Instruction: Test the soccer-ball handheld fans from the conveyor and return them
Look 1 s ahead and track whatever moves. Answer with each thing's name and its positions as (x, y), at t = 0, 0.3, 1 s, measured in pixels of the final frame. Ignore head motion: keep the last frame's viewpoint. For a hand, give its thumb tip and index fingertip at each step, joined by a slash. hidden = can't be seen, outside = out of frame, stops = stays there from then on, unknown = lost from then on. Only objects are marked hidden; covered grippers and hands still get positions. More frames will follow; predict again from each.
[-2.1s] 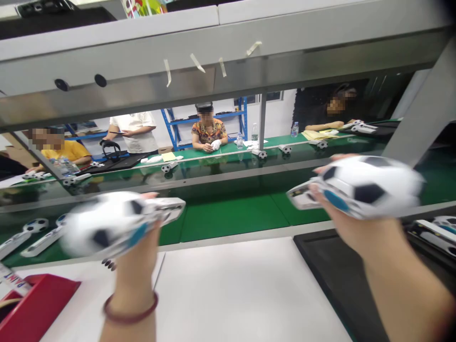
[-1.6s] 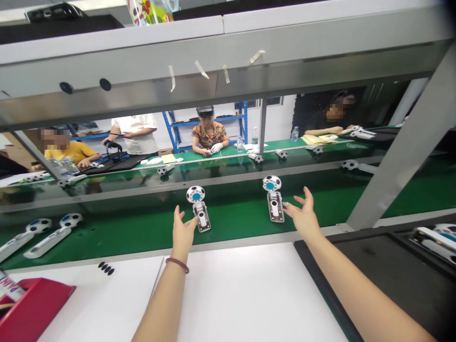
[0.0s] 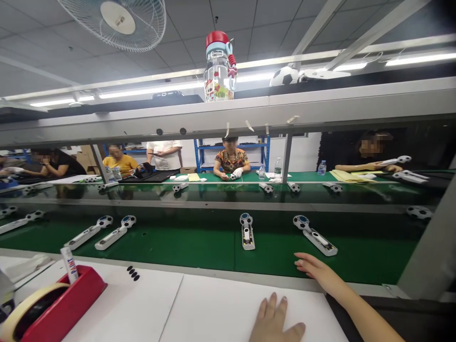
left hand: outside/(299, 312) outside/(306, 327) outside/(305, 328)

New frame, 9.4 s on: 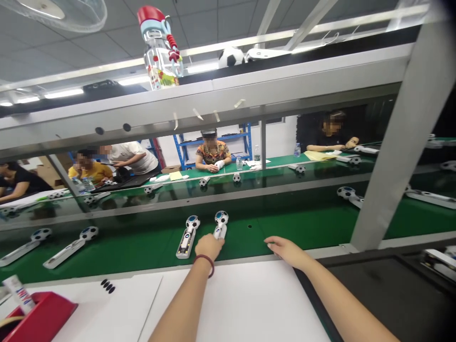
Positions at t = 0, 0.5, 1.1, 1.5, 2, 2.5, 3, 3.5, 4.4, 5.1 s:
soccer-ball handheld fan: (188, 237) (195, 229) (222, 226) (243, 234) (228, 256) (224, 249) (229, 249) (217, 256) (221, 258) (222, 260)
soccer-ball handheld fan: (220, 228) (218, 232) (246, 244) (253, 251) (239, 269) (242, 273) (251, 266) (239, 273) (234, 259) (233, 259)
left hand: (220, 240)/(214, 244) (212, 243)/(205, 242) (236, 261)/(231, 249) (221, 274)/(223, 242) (202, 249)/(194, 237) (212, 258)/(187, 238) (218, 280)/(210, 243) (211, 255)/(207, 251) (214, 265)/(211, 248) (217, 267)/(214, 247)
right hand: (268, 245)/(264, 244) (270, 244)/(266, 241) (248, 232)/(245, 231) (246, 233)/(242, 231) (234, 245)/(230, 247) (232, 247)/(233, 250) (242, 252)/(248, 237) (237, 248)/(235, 254) (231, 267)/(231, 251) (228, 269)/(227, 251)

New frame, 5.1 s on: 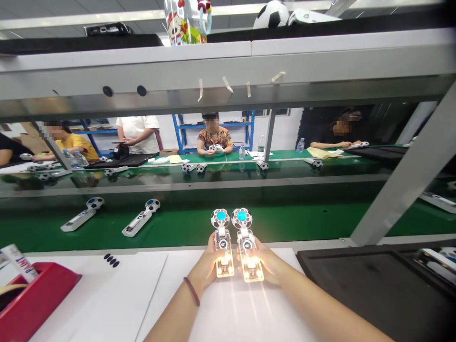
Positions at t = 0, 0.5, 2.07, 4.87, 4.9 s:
soccer-ball handheld fan: (222, 243) (222, 243) (230, 233) (172, 215) (173, 214)
soccer-ball handheld fan: (247, 244) (248, 243) (281, 234) (267, 208) (267, 208)
left hand: (229, 250)/(224, 231) (228, 249)/(223, 231) (233, 250)/(222, 219) (171, 221)/(162, 211) (171, 221)/(161, 210)
right hand: (244, 253)/(239, 235) (247, 250)/(242, 236) (259, 254)/(253, 230) unknown

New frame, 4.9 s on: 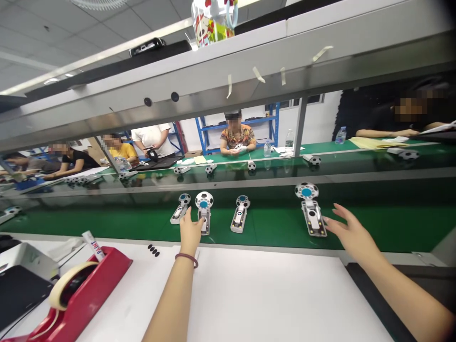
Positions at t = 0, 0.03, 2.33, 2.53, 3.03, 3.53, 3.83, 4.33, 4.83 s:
soccer-ball handheld fan: (204, 212) (205, 211) (250, 200) stops
soccer-ball handheld fan: (308, 208) (308, 208) (403, 212) stops
soccer-ball handheld fan: (180, 209) (180, 209) (216, 210) (223, 208) (243, 249) (257, 245) (249, 242) (252, 243) (254, 245)
soccer-ball handheld fan: (240, 214) (240, 214) (302, 240) (303, 242) (317, 245) (296, 241) (291, 241) (288, 244) (288, 245)
left hand: (202, 217)/(193, 208) (202, 218)/(193, 207) (219, 208)/(218, 211) (229, 212)/(226, 211) (223, 212)/(246, 227) (262, 249)/(254, 235) (249, 241)/(253, 245) (260, 255)/(254, 241) (260, 259)/(259, 246)

